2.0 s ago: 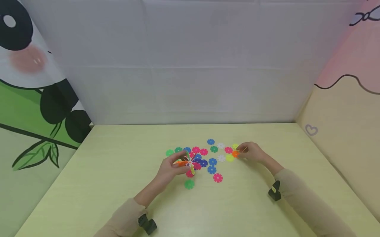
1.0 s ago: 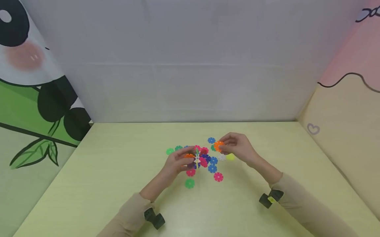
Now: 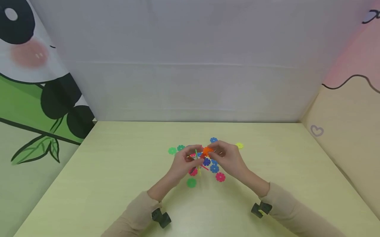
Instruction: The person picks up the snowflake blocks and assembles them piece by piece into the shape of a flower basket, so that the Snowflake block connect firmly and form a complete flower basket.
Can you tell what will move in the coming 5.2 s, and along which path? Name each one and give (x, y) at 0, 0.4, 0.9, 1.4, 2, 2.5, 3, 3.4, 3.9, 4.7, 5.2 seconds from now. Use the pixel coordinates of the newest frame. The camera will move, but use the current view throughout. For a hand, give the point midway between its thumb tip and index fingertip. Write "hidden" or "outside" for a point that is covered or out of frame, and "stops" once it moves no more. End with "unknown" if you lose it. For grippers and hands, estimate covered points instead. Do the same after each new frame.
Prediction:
multicolored snowflake block assembly: (198, 161) (196, 162) (197, 160) (187, 161) (186, 161) (190, 159) (191, 161) (192, 160) (198, 164) (191, 163) (192, 164)
orange snowflake block: (207, 151) (205, 153) (206, 151) (193, 153) (191, 153) (194, 149) (194, 149) (197, 150) (195, 154) (184, 153) (185, 153)
white snowflake block: (223, 158) (223, 158) (223, 158) (223, 158) (225, 157) (221, 154) (203, 154) (204, 155) (203, 153) (195, 151) (196, 152)
left hand: (197, 153) (196, 155) (199, 155) (186, 156) (184, 157) (187, 153) (188, 153) (191, 153) (195, 155) (184, 153) (186, 153)
right hand: (202, 152) (200, 155) (201, 152) (212, 151) (219, 156) (213, 154) (199, 154) (198, 153) (200, 152) (210, 159) (211, 160)

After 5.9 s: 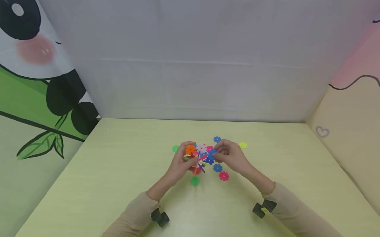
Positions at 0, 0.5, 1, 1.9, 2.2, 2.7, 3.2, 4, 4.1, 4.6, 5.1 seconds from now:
orange snowflake block: (190, 150) (191, 151) (192, 153) (190, 154) (190, 154) (192, 156) (189, 151) (193, 156) (194, 157) (195, 160) (199, 152)
white snowflake block: (201, 148) (202, 148) (202, 151) (200, 152) (199, 152) (200, 154) (200, 147) (203, 152) (204, 153) (206, 156) (209, 151)
blue snowflake block: (213, 153) (212, 152) (210, 155) (208, 155) (208, 155) (208, 156) (207, 153) (205, 159) (205, 159) (203, 163) (207, 157)
left hand: (192, 150) (194, 151) (193, 153) (195, 154) (194, 153) (195, 155) (196, 150) (198, 157) stops
right hand: (209, 153) (207, 152) (206, 154) (205, 154) (203, 155) (202, 158) (204, 153) (197, 152) (198, 155) (199, 160) (202, 154)

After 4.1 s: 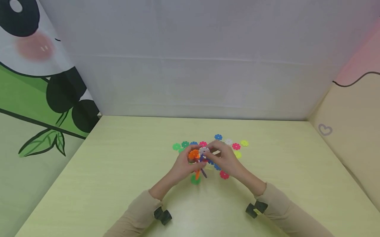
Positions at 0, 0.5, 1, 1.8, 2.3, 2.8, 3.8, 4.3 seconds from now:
orange snowflake block: (194, 155) (196, 158) (200, 150) (202, 145) (203, 143) (205, 144) (203, 144) (197, 152)
white snowflake block: (204, 151) (206, 154) (210, 149) (213, 149) (215, 148) (215, 150) (214, 149) (206, 150)
right hand: (198, 153) (199, 158) (202, 152) (204, 152) (205, 150) (205, 152) stops

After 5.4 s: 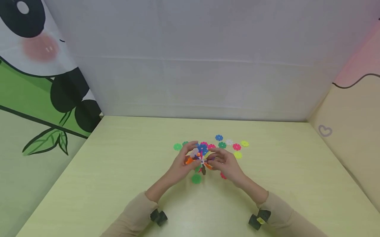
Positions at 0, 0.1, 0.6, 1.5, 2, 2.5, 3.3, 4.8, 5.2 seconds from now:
multicolored snowflake block assembly: (201, 159) (200, 160) (193, 159) (194, 157) (197, 156) (201, 155) (204, 150) (200, 156) (200, 156)
orange snowflake block: (189, 161) (189, 163) (181, 160) (182, 159) (184, 156) (190, 156) (193, 154) hidden (193, 161)
white snowflake block: (194, 153) (192, 155) (184, 153) (186, 152) (188, 149) (194, 149) (195, 147) (191, 153) (188, 150)
blue snowflake block: (203, 149) (201, 150) (192, 148) (193, 146) (195, 144) (202, 146) (203, 141) (199, 148) (197, 146)
pink snowflake block: (224, 175) (224, 175) (224, 175) (227, 170) (222, 160) (214, 146) (212, 141) (208, 147) (208, 146)
left hand: (195, 151) (195, 152) (188, 150) (188, 148) (190, 146) (197, 147) (200, 143) (198, 149) (194, 146)
right hand: (203, 156) (203, 157) (215, 164) (221, 170) (218, 159) (210, 145) (208, 141) (202, 149) (203, 146)

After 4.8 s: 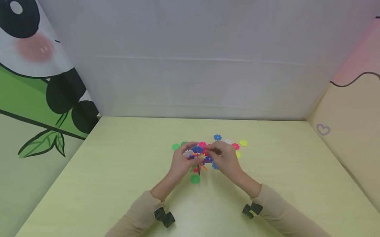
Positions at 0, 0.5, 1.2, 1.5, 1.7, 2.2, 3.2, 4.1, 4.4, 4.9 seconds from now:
multicolored snowflake block assembly: (198, 157) (198, 157) (199, 159) (202, 164) (202, 165) (195, 163) (194, 168) (194, 168) (193, 166) (194, 165)
orange snowflake block: hidden (191, 162) (193, 170) (202, 177) (203, 178) (194, 176) (189, 181) (187, 180) (186, 177) (188, 176)
white snowflake block: (188, 154) (186, 152) (192, 168) (194, 175) (195, 177) (187, 172) (183, 176) (183, 173) (181, 172) hidden
blue snowflake block: (197, 149) (195, 147) (194, 151) (191, 162) (191, 164) (183, 159) (182, 163) (184, 160) stops
pink snowflake block: (206, 149) (206, 148) (203, 149) (197, 155) (197, 155) (191, 152) (191, 156) (193, 155) (192, 154) (193, 152)
blue snowflake block: (216, 166) (216, 166) (216, 166) (216, 166) (216, 166) (218, 164) (211, 156) (205, 157) stops
left hand: (196, 150) (192, 147) (194, 147) (197, 153) (198, 156) (189, 154) (188, 157) (190, 157) stops
right hand: (199, 151) (201, 148) (203, 155) (204, 153) (204, 153) (211, 159) (206, 153) (201, 154) stops

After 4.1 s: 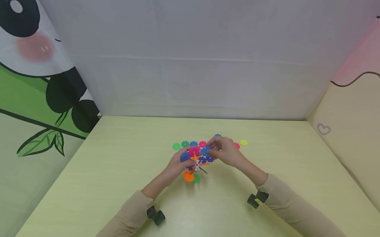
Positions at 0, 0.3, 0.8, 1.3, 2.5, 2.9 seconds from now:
multicolored snowflake block assembly: (195, 164) (194, 162) (195, 161) (195, 161) (198, 157) (197, 157)
orange snowflake block: (189, 176) (188, 173) (189, 172) (191, 173) stops
left hand: (190, 154) (189, 151) (191, 151) (191, 150) (196, 147) (195, 146)

